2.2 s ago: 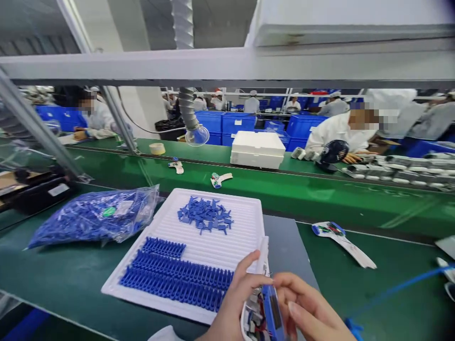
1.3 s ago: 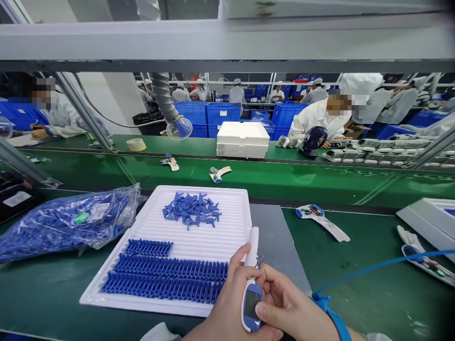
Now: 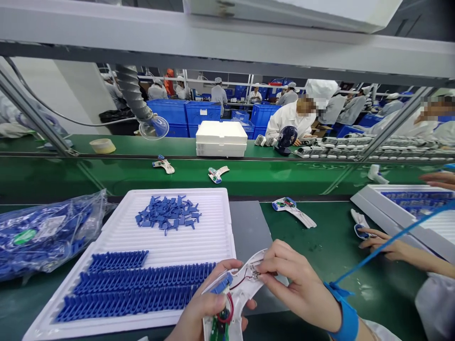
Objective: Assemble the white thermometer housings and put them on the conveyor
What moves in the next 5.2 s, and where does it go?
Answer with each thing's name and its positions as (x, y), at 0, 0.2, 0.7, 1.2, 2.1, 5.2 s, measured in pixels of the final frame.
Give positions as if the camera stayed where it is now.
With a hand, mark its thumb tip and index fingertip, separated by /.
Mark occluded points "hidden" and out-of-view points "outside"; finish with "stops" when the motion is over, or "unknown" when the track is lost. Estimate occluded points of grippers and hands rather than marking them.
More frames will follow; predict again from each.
white thermometer housing with blue display: (233, 296) (234, 298) (235, 298) (237, 296) (303, 291) (329, 211)
white thermometer housing with blue display: (164, 165) (164, 165) (164, 165) (164, 165) (164, 165) (242, 283)
left hand: (227, 299)/(239, 267) (227, 300)/(240, 266) (230, 296)/(242, 266) (235, 289)/(242, 265) (308, 281)/(304, 266) (252, 324)/(251, 265)
right hand: (263, 272)/(259, 278) (261, 273)/(258, 280) (263, 272)/(258, 279) (263, 274)/(256, 276) (341, 293)/(319, 274) unknown

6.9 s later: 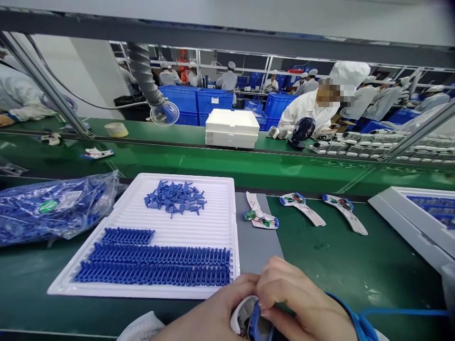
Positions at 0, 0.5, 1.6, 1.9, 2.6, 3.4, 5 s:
white thermometer housing with blue display: (250, 317) (243, 288) (237, 290) (236, 289) (236, 291) (235, 296) (361, 256)
white thermometer housing with blue display: (259, 216) (259, 216) (259, 216) (259, 216) (259, 216) (259, 216) (262, 270)
left hand: outside/(282, 300) outside/(255, 279) outside/(249, 268) (262, 340)/(242, 263) (250, 317)/(251, 279) (231, 267)/(245, 260) unknown
right hand: (269, 310)/(270, 319) (279, 286)/(271, 288) (258, 288)/(249, 277) (251, 292)/(244, 286) (244, 294)/(245, 293) (267, 289)/(259, 281) (261, 320)/(250, 273)

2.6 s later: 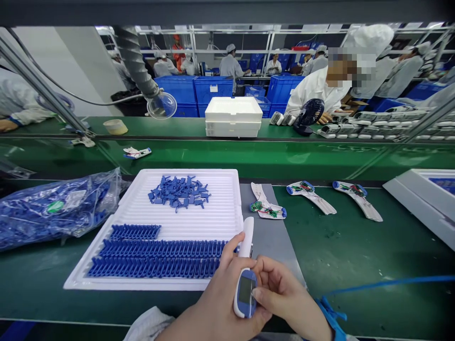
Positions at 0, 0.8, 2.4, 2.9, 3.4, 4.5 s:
white thermometer housing with blue display: (245, 282) (244, 287) (374, 242) stops
white thermometer housing with blue display: (265, 207) (265, 207) (262, 264) (248, 257) (261, 304) (258, 308)
left hand: (261, 310)/(260, 273) (239, 262)/(253, 253) unknown
right hand: (254, 290)/(255, 286) (277, 282)/(269, 274) (274, 318)/(259, 268) (256, 294)/(254, 263) (277, 323)/(266, 309) (282, 306)/(287, 312)

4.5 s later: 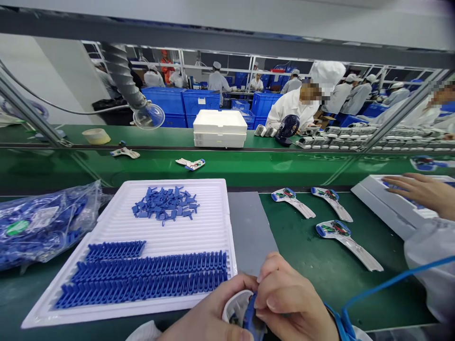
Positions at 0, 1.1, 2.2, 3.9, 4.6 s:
white thermometer housing with blue display: (245, 313) (242, 295) (238, 287) (324, 200) (324, 200)
white thermometer housing with blue display: (191, 164) (191, 164) (191, 164) (248, 162) (249, 249)
left hand: outside/(261, 302) (232, 311)/(250, 280) (261, 320)/(250, 275) unknown
right hand: (266, 307)/(269, 310) (270, 308)/(282, 325) (245, 294)/(247, 286) (247, 169)/(248, 165) (260, 262)/(255, 239)

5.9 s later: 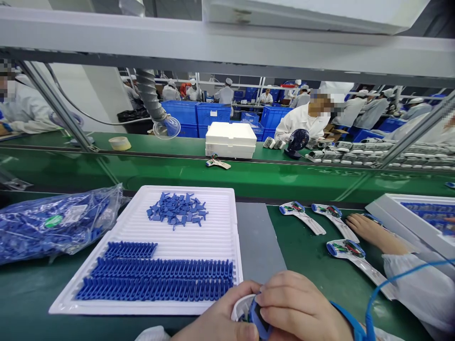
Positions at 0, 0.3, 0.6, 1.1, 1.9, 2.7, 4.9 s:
white thermometer housing with blue display: (249, 313) (246, 307) (249, 310) (250, 318) (238, 281) (238, 286) (366, 236)
white thermometer housing with blue display: (218, 163) (218, 163) (218, 163) (218, 163) (218, 163) (218, 163) (234, 265)
left hand: (253, 338)/(266, 305) (249, 328)/(264, 303) (251, 332)/(265, 303) outside/(266, 310) (254, 320)/(244, 265) (254, 321)/(236, 256) (228, 266)/(242, 258)
right hand: (274, 340)/(264, 319) (269, 335)/(261, 321) (276, 326)/(262, 306) (270, 306)/(253, 289) (252, 284)/(241, 264) (252, 302)/(249, 293) (258, 314)/(245, 270)

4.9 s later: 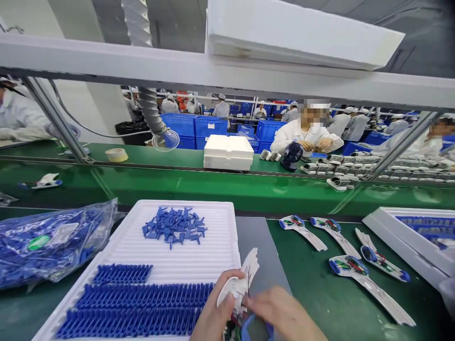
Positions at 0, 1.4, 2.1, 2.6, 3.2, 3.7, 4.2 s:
white thermometer housing with blue display: (240, 296) outside outside outside (237, 338) stops
left hand: (232, 293)/(245, 281) outside outside outside outside/(249, 307) outside/(244, 308) outside/(251, 317)

